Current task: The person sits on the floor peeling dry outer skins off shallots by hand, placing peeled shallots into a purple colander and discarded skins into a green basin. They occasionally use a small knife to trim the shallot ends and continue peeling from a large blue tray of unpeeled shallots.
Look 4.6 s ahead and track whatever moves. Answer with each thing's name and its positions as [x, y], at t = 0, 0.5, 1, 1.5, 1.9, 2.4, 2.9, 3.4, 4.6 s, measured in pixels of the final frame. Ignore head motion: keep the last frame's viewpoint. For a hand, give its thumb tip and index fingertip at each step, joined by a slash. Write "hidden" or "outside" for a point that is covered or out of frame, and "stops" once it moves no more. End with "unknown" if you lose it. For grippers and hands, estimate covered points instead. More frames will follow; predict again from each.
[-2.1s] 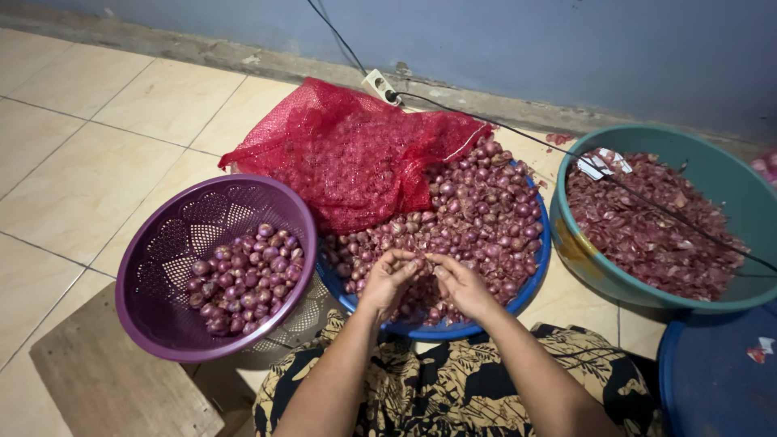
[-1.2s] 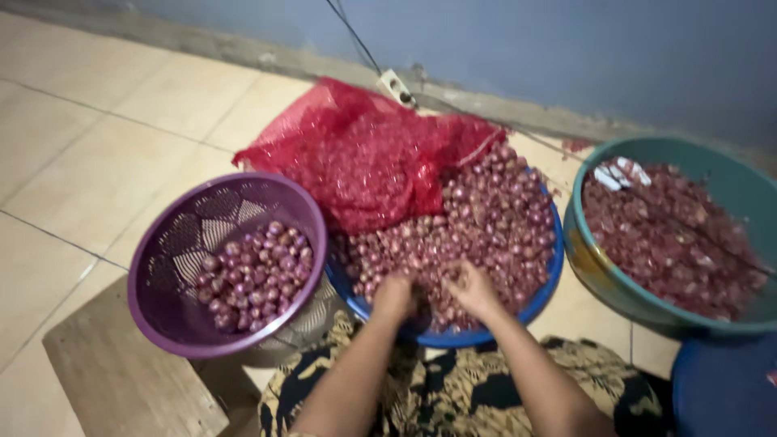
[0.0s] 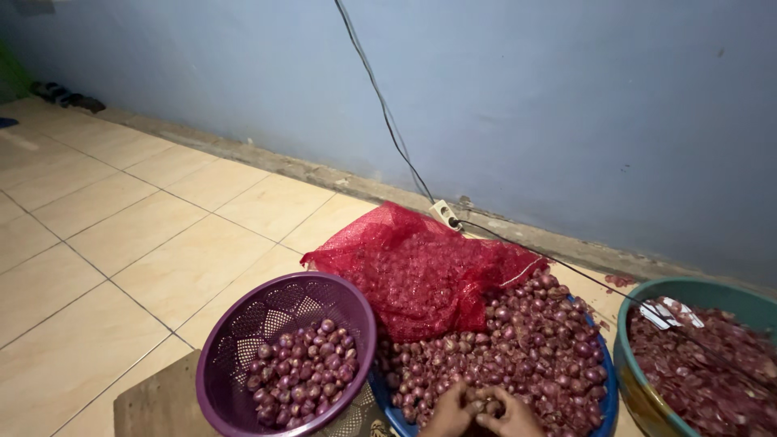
small knife with green handle: hidden [516, 389] [487, 396] [491, 398] [494, 400] [497, 402] [502, 408] [512, 401] hidden
left hand: [487, 398]/[481, 389] [498, 399]/[492, 388] [478, 396]/[478, 383] [477, 398]/[475, 392] [476, 395]/[475, 395] [485, 411]/[480, 397] [489, 419]/[476, 391] [481, 400]/[482, 387] [468, 393]/[473, 388]
right hand: [471, 412]/[471, 391] [497, 380]/[501, 384] [494, 408]/[492, 382] [485, 408]/[484, 395] [485, 407]/[484, 397] [502, 398]/[494, 393] [492, 406]/[490, 398] [488, 404]/[493, 383] [494, 408]/[487, 390]

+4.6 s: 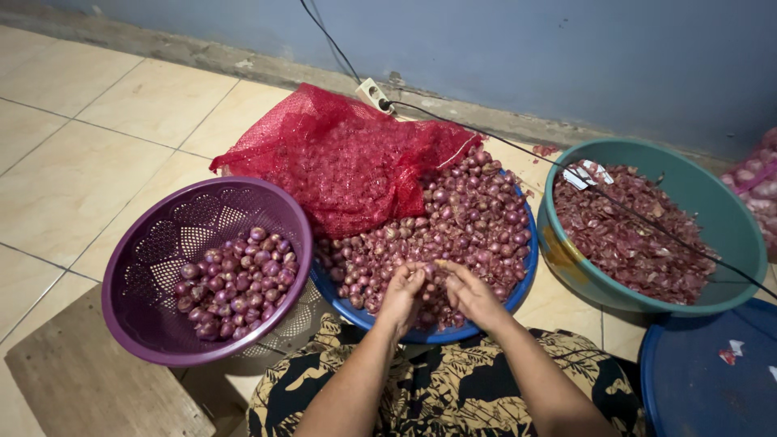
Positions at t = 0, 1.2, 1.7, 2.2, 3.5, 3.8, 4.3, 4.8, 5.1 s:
small knife with green handle: hidden hidden hidden [466, 300] hidden hidden [444, 276] hidden hidden
purple shallot: [426, 271] [427, 270] [435, 278] [434, 275] [427, 270] [429, 269] [433, 277] [439, 285] [433, 278]
left hand: [422, 271]/[427, 266] [423, 269]/[423, 262] [434, 280]/[435, 266] [430, 273]/[430, 264] [423, 268]/[421, 262] [425, 270]/[424, 263] [430, 273]/[430, 266] [436, 278]/[439, 271] [431, 274]/[433, 269]

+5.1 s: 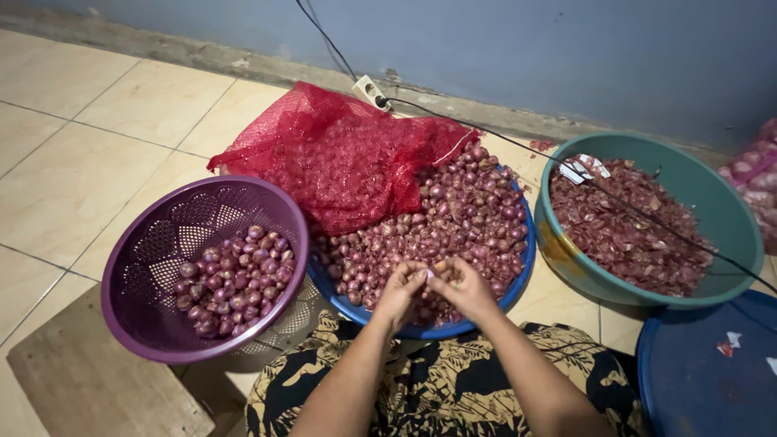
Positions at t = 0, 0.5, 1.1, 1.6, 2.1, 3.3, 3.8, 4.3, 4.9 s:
small knife with green handle: hidden hidden hidden hidden hidden [446, 266] [449, 266] [434, 273] [430, 271]
left hand: [427, 270]/[429, 265] [435, 280]/[437, 272] [339, 247]/[327, 237] [391, 289]/[394, 284] [423, 275]/[423, 271] [427, 276]/[431, 271] [426, 272]/[429, 269] [421, 269]/[420, 263] [426, 275]/[418, 260]

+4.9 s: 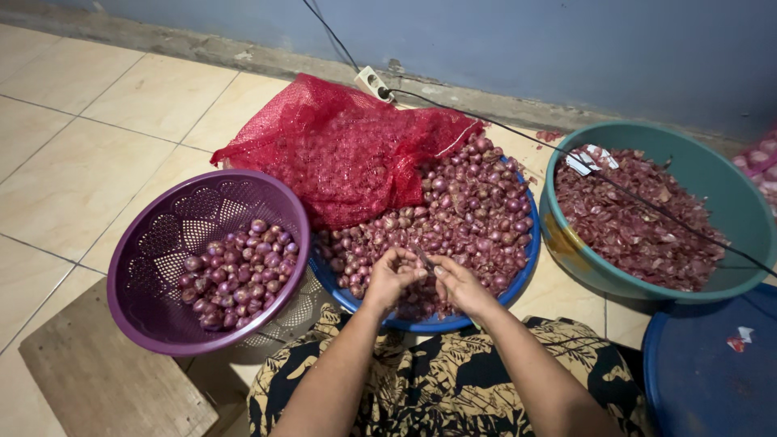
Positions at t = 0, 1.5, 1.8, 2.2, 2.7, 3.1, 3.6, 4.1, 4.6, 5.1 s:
small knife with green handle: [430, 266] hidden hidden hidden hidden hidden hidden [447, 267] [430, 264] [428, 265]
left hand: [425, 270]/[417, 255] [422, 266]/[418, 256] [418, 261]/[420, 256] [417, 262]/[419, 261] [428, 275]/[424, 268] [321, 245]/[307, 231] [389, 281]/[389, 274] [416, 268]/[419, 261] [412, 263]/[412, 249] [416, 266]/[414, 259]

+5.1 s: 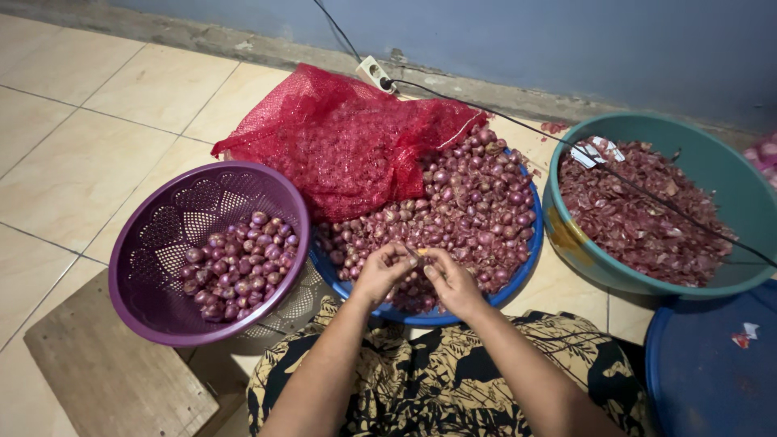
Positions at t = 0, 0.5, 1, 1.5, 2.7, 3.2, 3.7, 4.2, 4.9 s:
small knife with green handle: [426, 260] [436, 269] [445, 279] hidden hidden hidden hidden hidden hidden
left hand: [413, 260]/[412, 253] [420, 265]/[419, 248] [418, 265]/[413, 244] [415, 263]/[409, 242] [410, 253]/[403, 245] [414, 252]/[409, 245] [415, 256]/[417, 251] [340, 237]/[320, 218] [414, 264]/[414, 263]
right hand: [428, 269]/[424, 258] [439, 263]/[431, 250] [439, 264]/[430, 250] [436, 264]/[428, 249] [428, 268]/[422, 254] [434, 268]/[429, 251] [432, 264]/[426, 255] [443, 260]/[437, 248] [423, 282]/[423, 265]

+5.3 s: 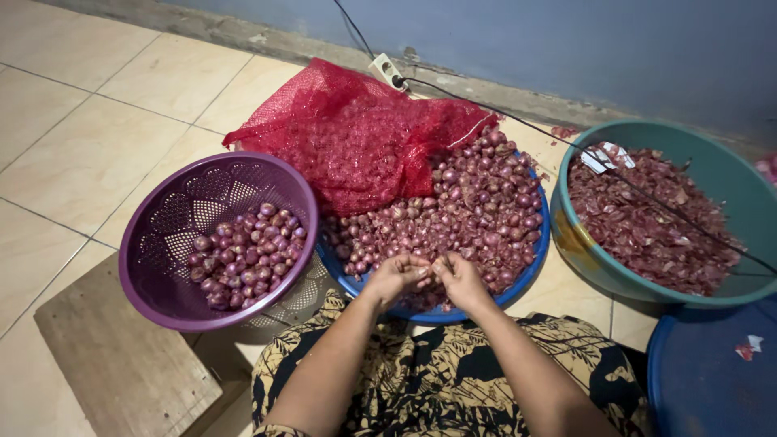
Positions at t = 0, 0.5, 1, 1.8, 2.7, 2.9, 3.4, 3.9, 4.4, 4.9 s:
small knife with green handle: hidden hidden hidden [439, 259] hidden hidden [441, 262] [454, 253] stops
left hand: [427, 268]/[431, 262] [423, 260]/[421, 253] [434, 267]/[432, 260] [433, 269]/[433, 259] [428, 266]/[427, 262] [435, 273]/[436, 268] [387, 245]/[383, 239] [407, 274]/[408, 274] [420, 255]/[424, 246] [425, 254]/[425, 245]
right hand: [433, 261]/[433, 266] [432, 263]/[429, 256] [438, 260]/[433, 260] [446, 260]/[439, 249] [438, 264]/[432, 261] [444, 256]/[439, 261] [423, 265]/[425, 255] [445, 252]/[434, 252] [431, 265]/[432, 252] [448, 252]/[442, 245]

